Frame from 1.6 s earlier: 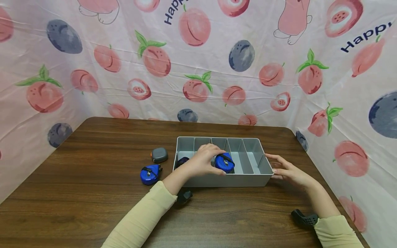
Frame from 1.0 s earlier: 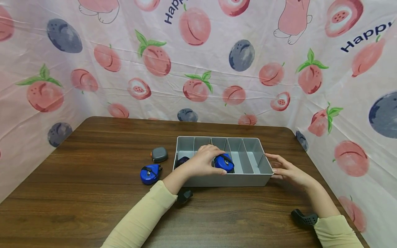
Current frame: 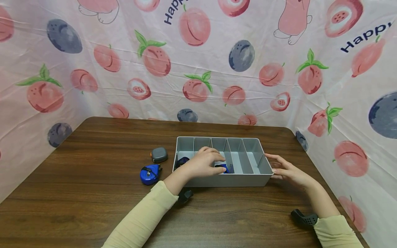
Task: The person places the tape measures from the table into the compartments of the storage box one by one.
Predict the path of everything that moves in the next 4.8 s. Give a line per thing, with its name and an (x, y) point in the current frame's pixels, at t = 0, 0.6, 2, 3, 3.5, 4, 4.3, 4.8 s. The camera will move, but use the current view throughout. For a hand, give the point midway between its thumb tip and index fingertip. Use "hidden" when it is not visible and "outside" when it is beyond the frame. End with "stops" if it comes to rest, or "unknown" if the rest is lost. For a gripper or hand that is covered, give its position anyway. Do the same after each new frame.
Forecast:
left hand: (219, 165) (219, 164) (218, 156) (208, 158) (194, 157) (181, 154) (173, 147) (166, 143)

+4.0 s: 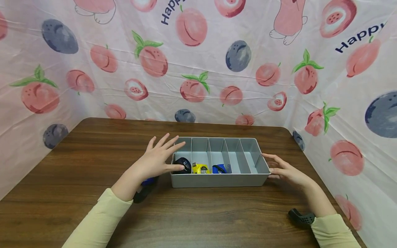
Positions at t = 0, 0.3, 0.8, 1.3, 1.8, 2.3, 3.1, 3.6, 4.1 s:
left hand: (178, 154) (170, 147) (163, 143) (159, 146) (154, 147) (150, 148) (149, 151) stops

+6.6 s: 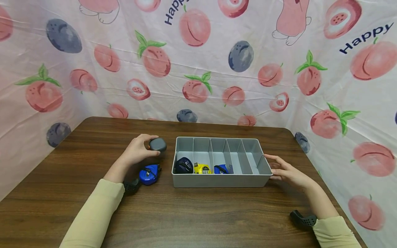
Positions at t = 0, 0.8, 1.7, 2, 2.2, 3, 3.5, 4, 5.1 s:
gray tape measure with orange button: (158, 145) (159, 144) (164, 142) (166, 143) (168, 144) (176, 144) (185, 145) (190, 146) (210, 148)
left hand: (153, 144) (154, 145) (159, 142) (161, 144) (163, 145) (172, 146) (180, 146) (186, 146) (205, 149)

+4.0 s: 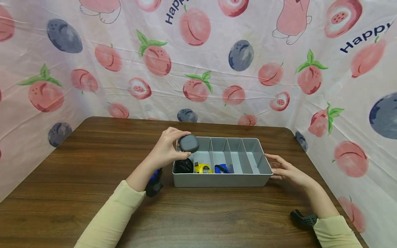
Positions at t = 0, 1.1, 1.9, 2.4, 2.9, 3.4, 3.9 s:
gray tape measure with orange button: (189, 143) (208, 146) (221, 151) (231, 152) (235, 156) (240, 156) (240, 160)
left hand: (184, 144) (203, 147) (217, 151) (225, 152) (230, 156) (234, 156) (234, 160)

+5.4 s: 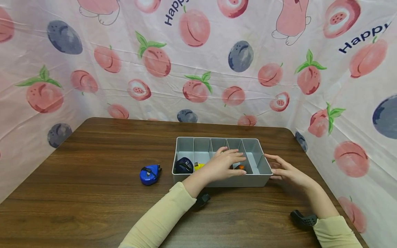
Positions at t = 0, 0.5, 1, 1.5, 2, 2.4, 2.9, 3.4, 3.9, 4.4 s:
left hand: (239, 166) (239, 165) (238, 164) (234, 160) (226, 158) (216, 157) (201, 159) (189, 157) (178, 156) (169, 154)

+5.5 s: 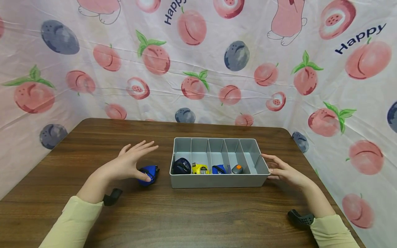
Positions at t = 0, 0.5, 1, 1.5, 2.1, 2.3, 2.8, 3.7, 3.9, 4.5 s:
blue tape measure: (148, 175) (148, 175) (148, 175) (148, 175) (148, 175) (146, 175) (147, 171) (146, 159) (147, 158) (152, 154)
left hand: (149, 163) (147, 164) (146, 169) (145, 172) (145, 173) (146, 174) (146, 171) (146, 159) (147, 158) (152, 155)

